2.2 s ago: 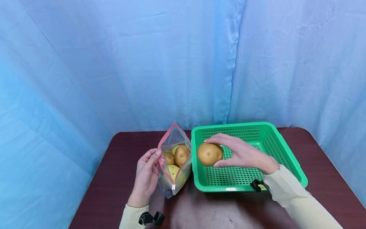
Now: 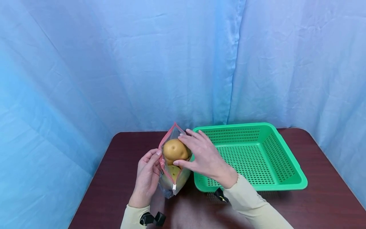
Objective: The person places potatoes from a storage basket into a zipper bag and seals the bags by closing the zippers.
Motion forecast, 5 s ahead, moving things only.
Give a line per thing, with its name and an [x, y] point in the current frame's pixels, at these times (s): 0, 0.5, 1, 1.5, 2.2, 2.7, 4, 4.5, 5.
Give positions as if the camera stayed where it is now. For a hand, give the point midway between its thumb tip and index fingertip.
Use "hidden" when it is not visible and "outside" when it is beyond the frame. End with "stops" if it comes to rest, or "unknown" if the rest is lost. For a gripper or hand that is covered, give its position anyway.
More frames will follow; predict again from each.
brown potato: [176, 151] [176, 164] [179, 167] [182, 170] [184, 170] [184, 170] [175, 167] [175, 159] [175, 163]
clear Toy Story zipper bag of potatoes: [174, 165] [174, 165] [173, 169] [174, 172] [175, 171] [175, 171] [168, 171] [167, 167] [167, 168]
left hand: [164, 151] [162, 151] [164, 154] [158, 148] [170, 129] [174, 131] [131, 140] [126, 145] [131, 147]
right hand: [180, 150] [192, 145] [190, 147] [192, 147] [204, 166] [196, 191] [205, 160] [204, 146] [200, 149]

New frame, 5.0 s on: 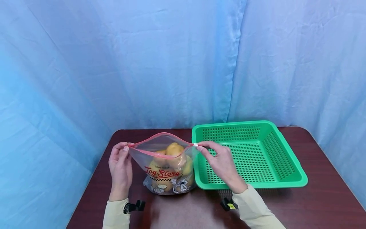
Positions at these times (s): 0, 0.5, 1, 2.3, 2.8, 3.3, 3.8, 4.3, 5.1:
left hand: [131, 144] [136, 136] [181, 140] [198, 148] [195, 149] [194, 150] [194, 150] [189, 150] [184, 150]

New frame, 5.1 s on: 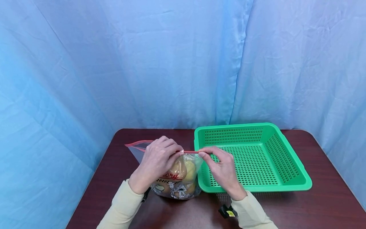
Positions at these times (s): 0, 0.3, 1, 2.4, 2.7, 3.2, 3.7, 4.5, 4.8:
left hand: [186, 152] [185, 151] [180, 151] [172, 150] [171, 150] [168, 150] [166, 150] [161, 150] [160, 150]

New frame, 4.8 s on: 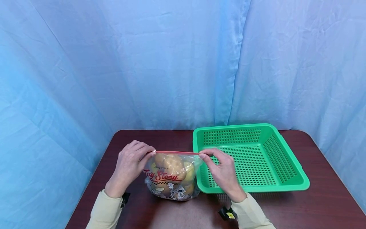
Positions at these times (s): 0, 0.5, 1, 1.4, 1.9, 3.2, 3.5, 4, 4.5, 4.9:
left hand: [159, 151] [156, 152] [154, 151] [152, 151] [149, 151] [142, 151] [141, 151] [139, 151] [137, 151] [135, 151]

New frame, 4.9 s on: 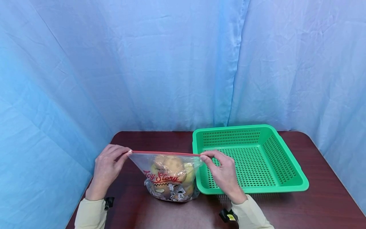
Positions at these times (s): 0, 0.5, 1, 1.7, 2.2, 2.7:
clear Toy Story zipper bag of potatoes: [169, 176] [169, 176] [169, 176] [168, 175] [168, 175] [162, 182]
left hand: [135, 152] [132, 152] [133, 153] [148, 154] [153, 158] [149, 160]
right hand: [204, 156] [204, 156] [203, 155] [193, 162] [192, 156] [191, 155]

